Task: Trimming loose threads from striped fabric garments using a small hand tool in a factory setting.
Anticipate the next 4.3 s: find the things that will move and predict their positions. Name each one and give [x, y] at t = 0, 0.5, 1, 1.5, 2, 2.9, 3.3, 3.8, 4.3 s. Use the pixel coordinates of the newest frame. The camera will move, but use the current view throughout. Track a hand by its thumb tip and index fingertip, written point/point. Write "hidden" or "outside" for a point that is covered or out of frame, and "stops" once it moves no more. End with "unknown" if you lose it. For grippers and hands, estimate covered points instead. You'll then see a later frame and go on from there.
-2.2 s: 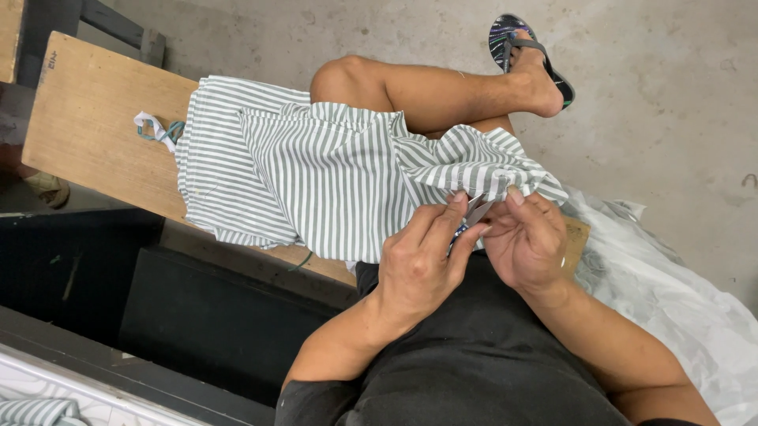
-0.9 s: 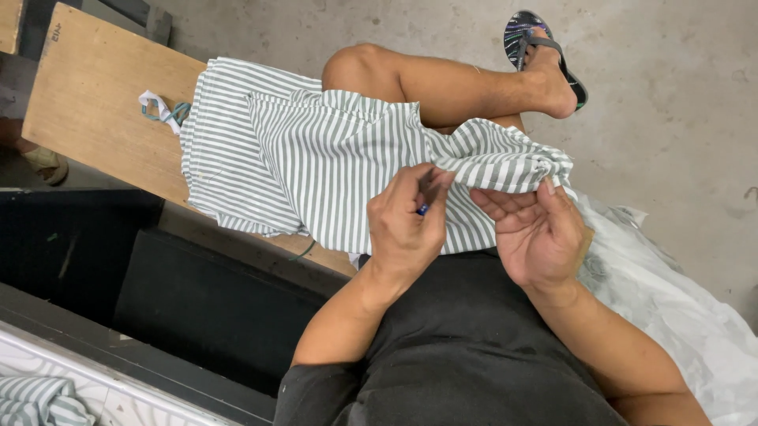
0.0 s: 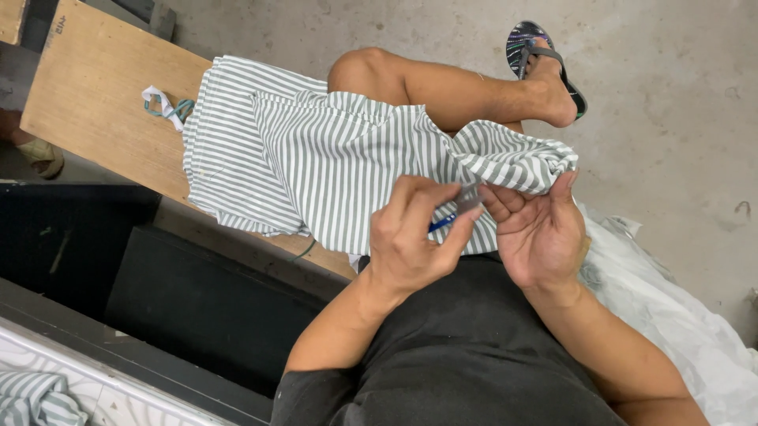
blue-handled thread snips: [454, 213] [457, 202] [435, 212] [427, 204] [379, 195] [386, 180] [392, 179] [408, 185] [444, 212]
green-and-white striped garment: [385, 169] [386, 170] [380, 170] [378, 168] [368, 159] [367, 158] [367, 158] [360, 164] [367, 169]
left hand: [476, 208]/[454, 188] [474, 197]/[459, 185] [460, 192]/[460, 143] [455, 201]/[455, 199] [406, 187]/[401, 202] [408, 176]/[405, 189] [416, 173]/[407, 191] [428, 179]/[419, 193] [459, 210]/[444, 172]
right hand: [569, 181]/[519, 160] [562, 190]/[513, 172] [572, 190]/[520, 172] [506, 181]/[487, 130] [479, 184]/[459, 185] [489, 203]/[481, 185] [496, 202]/[473, 173] [482, 198]/[451, 165] [485, 176]/[471, 171]

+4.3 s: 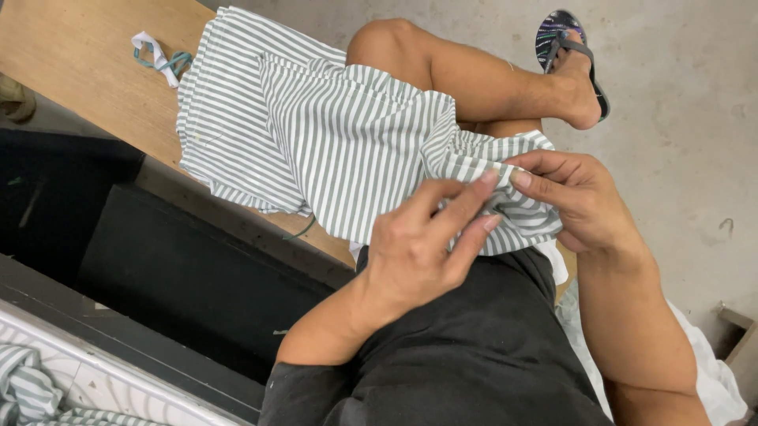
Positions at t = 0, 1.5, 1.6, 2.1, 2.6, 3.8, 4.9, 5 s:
blue-handled thread snips: [478, 215] [487, 193] [487, 193] [487, 192] [490, 192] [429, 171] hidden hidden
left hand: [494, 215]/[486, 173] [489, 195]/[484, 175] [491, 196]/[485, 175] [480, 193]/[489, 177] [481, 194]/[490, 177] [469, 163]/[441, 119] [409, 194]/[401, 186] [371, 187]/[372, 195]
right hand: [516, 177]/[500, 169] [514, 183]/[499, 174] [514, 183]/[498, 174] [514, 182]/[499, 177] [513, 182]/[496, 178] [520, 171]/[500, 170] [619, 57]/[652, 32] [567, 106]/[585, 73]

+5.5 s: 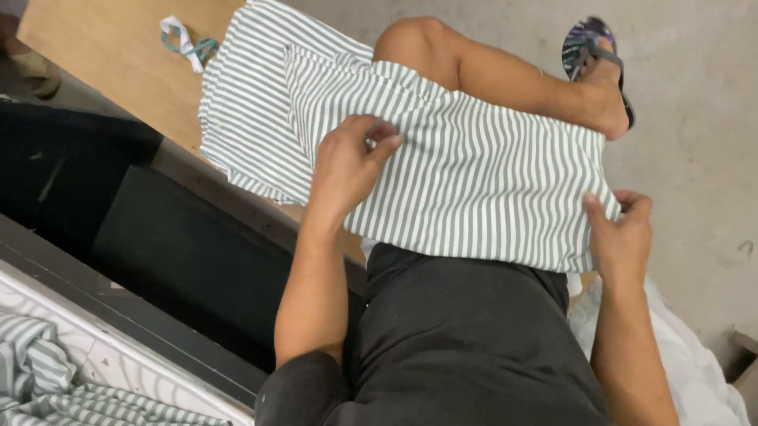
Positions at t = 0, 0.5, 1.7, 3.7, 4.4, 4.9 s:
green-and-white striped garment: [456, 172] [550, 147] [455, 157] hidden hidden hidden
left hand: [395, 139]/[391, 139] [405, 133]/[401, 121] [335, 114]/[331, 111] unknown
right hand: [585, 203]/[612, 203] [564, 202]/[557, 177] [509, 156]/[500, 117] [494, 119]/[489, 123] [636, 36]/[496, 29] [547, 105]/[477, 100]

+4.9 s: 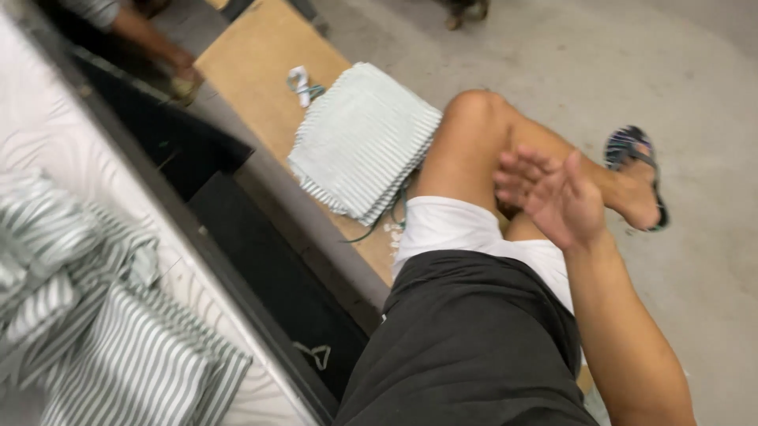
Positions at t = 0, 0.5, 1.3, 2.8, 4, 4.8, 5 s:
blue-handled thread snips: hidden hidden [352, 137] hidden [421, 154] [435, 133] [425, 140]
green-and-white striped garment: [362, 140] [362, 140] [366, 129] [570, 142] [495, 206] [493, 206] [493, 197]
right hand: [574, 159]/[519, 148] [453, 237]/[440, 233] [474, 194]/[471, 192] [735, 273]/[756, 291] [505, 183]/[513, 170] [477, 168]/[482, 165] [488, 181]/[487, 179]

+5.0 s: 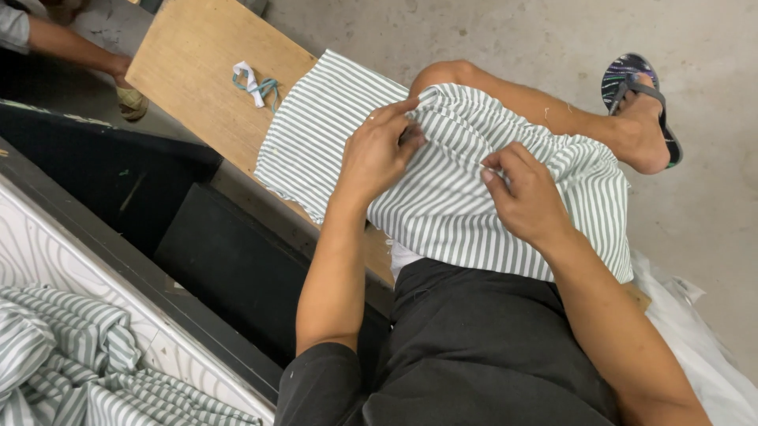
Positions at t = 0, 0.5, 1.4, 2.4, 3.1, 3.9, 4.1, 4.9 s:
blue-handled thread snips: [405, 135] [443, 222] [396, 165] [497, 218] [496, 219] [494, 220] [495, 220] [472, 203]
left hand: [422, 140]/[416, 138] [471, 244]/[462, 239] [427, 180]/[413, 167] [509, 227]/[492, 190] [507, 225]/[493, 193] [504, 227]/[491, 195] [506, 228]/[493, 196] [481, 204]/[473, 177]
right hand: [486, 172]/[484, 168] [547, 240]/[528, 242] [520, 213]/[503, 212] [534, 197]/[522, 189] [537, 195]/[520, 196] [531, 197]/[516, 200] stops

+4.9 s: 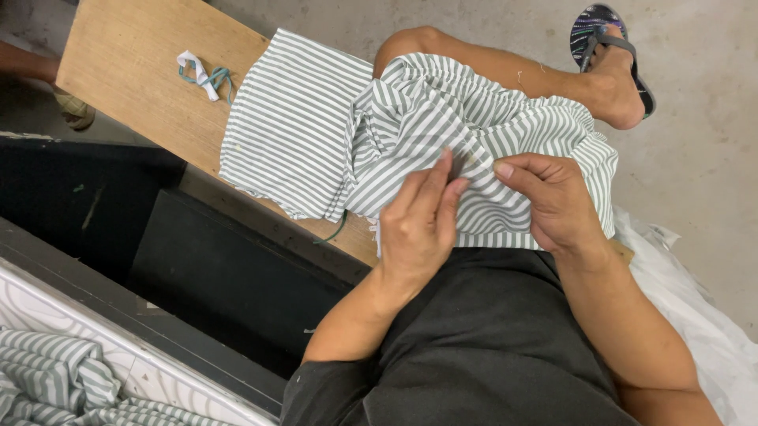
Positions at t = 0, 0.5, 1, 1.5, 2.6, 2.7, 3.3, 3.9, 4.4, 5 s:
blue-handled thread snips: [452, 180] [478, 196] [478, 196] [471, 193] [457, 212] [458, 213] [418, 202] [449, 207] [419, 186] [433, 195]
left hand: [462, 180]/[450, 152] [487, 201]/[475, 169] [488, 203]/[478, 170] [489, 194]/[478, 161] [476, 194]/[465, 178] [472, 192]/[464, 178] [431, 177]/[427, 167] [436, 179]/[454, 174] [401, 168]/[421, 155] [434, 174]/[442, 170]
right hand: [507, 166]/[498, 166] [515, 162]/[504, 163] [513, 163]/[503, 165] [511, 164]/[502, 165] [494, 176]/[487, 172] [486, 177]/[479, 173] [491, 175]/[482, 176] [484, 175]/[475, 174] [478, 177]/[471, 180] [479, 175]/[472, 173]

